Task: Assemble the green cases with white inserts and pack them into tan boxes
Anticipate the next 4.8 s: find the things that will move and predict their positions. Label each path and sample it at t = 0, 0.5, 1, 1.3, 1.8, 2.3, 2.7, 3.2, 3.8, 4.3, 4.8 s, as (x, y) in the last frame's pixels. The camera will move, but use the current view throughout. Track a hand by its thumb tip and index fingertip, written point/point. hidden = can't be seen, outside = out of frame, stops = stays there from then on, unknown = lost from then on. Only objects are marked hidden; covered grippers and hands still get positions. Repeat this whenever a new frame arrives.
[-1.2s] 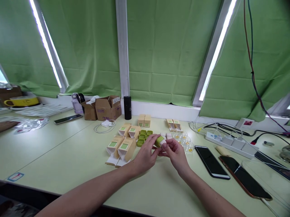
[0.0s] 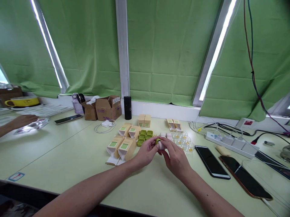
white rounded insert: (161, 145) (161, 144) (161, 143) (160, 145) (160, 145) (160, 145) (161, 143) (166, 139) hidden hidden (160, 141)
left hand: (163, 144)/(164, 139) (163, 143)/(162, 137) (162, 146)/(162, 135) (164, 146)/(162, 137) (164, 145)/(163, 138) (163, 145)/(163, 138) (161, 142)/(162, 136) (153, 138)/(156, 139) (159, 150)/(165, 138) (158, 145)/(160, 136) (159, 138)/(160, 142)
right hand: (164, 148)/(158, 141) (163, 148)/(158, 140) (164, 148)/(159, 139) (163, 149)/(159, 141) (163, 149)/(159, 142) (163, 148)/(159, 141) (164, 148)/(163, 139) (166, 141)/(166, 138) (168, 139)/(163, 145) (170, 139)/(164, 145) (168, 140)/(162, 147)

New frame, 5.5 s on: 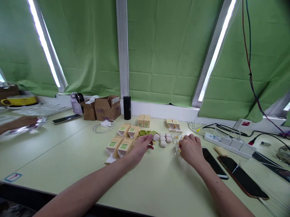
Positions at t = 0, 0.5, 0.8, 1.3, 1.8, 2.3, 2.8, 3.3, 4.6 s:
green case cap with yellow loop: (154, 134) (153, 134) (151, 132) (151, 131) (151, 131) (152, 132) (155, 135) (157, 137) (158, 140)
white rounded insert: (156, 137) (156, 137) (154, 135) (153, 134) (153, 135) (154, 136) (157, 139) (159, 141) (160, 144)
clear case with yellow sticker: (178, 149) (168, 153) (165, 143) (166, 144) (163, 143) (161, 143) (160, 143) (161, 144) (161, 146)
left hand: (154, 134)/(156, 141) (154, 134)/(156, 140) (151, 133)/(153, 139) (151, 132)/(153, 138) (151, 132)/(153, 138) (152, 133)/(154, 138) (155, 135)/(156, 140) (158, 138)/(156, 143) (160, 142)/(158, 142)
right hand: (186, 150)/(181, 149) (174, 158)/(169, 149) (171, 148)/(165, 139) (171, 146)/(168, 136) (160, 148)/(167, 137) (162, 145)/(167, 138) stops

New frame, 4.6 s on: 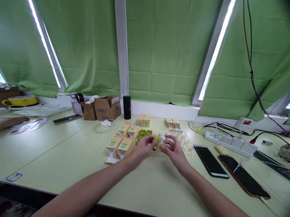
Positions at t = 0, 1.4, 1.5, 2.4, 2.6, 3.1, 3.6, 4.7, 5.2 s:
green case cap with yellow loop: (158, 140) (161, 140) (161, 140) (164, 137) (162, 138) (159, 141) (159, 141) (159, 152) (159, 153)
clear case with yellow sticker: (160, 145) (161, 143) (161, 143) (166, 141) (166, 139) (164, 144) (164, 143) (159, 158) (159, 159)
left hand: (160, 142)/(158, 141) (160, 145)/(158, 137) (160, 145)/(158, 136) (158, 142)/(156, 137) (160, 143)/(155, 136) (163, 147)/(158, 135) (161, 149)/(158, 137) (160, 161)/(159, 151) (158, 147)/(159, 144)
right hand: (161, 145)/(167, 138) (164, 144)/(164, 136) (165, 144)/(164, 135) (171, 140)/(168, 137) (171, 140)/(169, 136) (164, 147)/(168, 135) (165, 150)/(168, 136) (173, 136)/(171, 136) (168, 128)/(168, 128)

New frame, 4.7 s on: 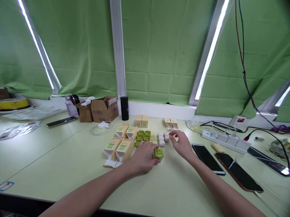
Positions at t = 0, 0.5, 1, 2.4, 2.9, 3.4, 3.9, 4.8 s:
tan box with green label: (168, 124) (168, 122) hidden (159, 135) (159, 145) (156, 142) (151, 134) (155, 139)
left hand: (159, 162)/(159, 152) (158, 148)/(158, 145) (156, 145)/(157, 144) (152, 138)/(154, 129) (148, 144)/(156, 147) (151, 147)/(153, 135) (150, 138)/(143, 124) (151, 137)/(147, 128)
right hand: (172, 136)/(170, 136) (166, 128)/(167, 128) unknown

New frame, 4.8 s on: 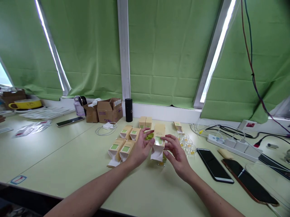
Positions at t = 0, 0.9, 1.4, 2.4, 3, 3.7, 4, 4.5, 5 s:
left hand: (154, 138)/(150, 130) (158, 144)/(158, 137) (157, 143)/(158, 137) (157, 146)/(160, 141) (159, 147)/(161, 140) (165, 159)/(162, 137) (163, 152)/(161, 136) (159, 146)/(157, 137) (158, 146)/(155, 138)
right hand: (165, 150)/(162, 139) (169, 146)/(165, 137) (166, 149)/(165, 137) (165, 146)/(165, 138) (166, 145)/(166, 138) (167, 144)/(168, 137) (167, 144)/(166, 137) (167, 146)/(165, 137) (166, 148)/(164, 138)

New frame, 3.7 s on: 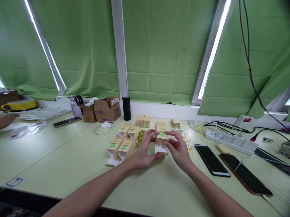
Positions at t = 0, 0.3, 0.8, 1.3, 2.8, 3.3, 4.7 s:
left hand: (163, 156)/(160, 135) (160, 150)/(158, 134) (157, 144)/(155, 135) (156, 144)/(153, 136) (158, 146)/(154, 137) (157, 144)/(154, 137) (156, 144)/(154, 137)

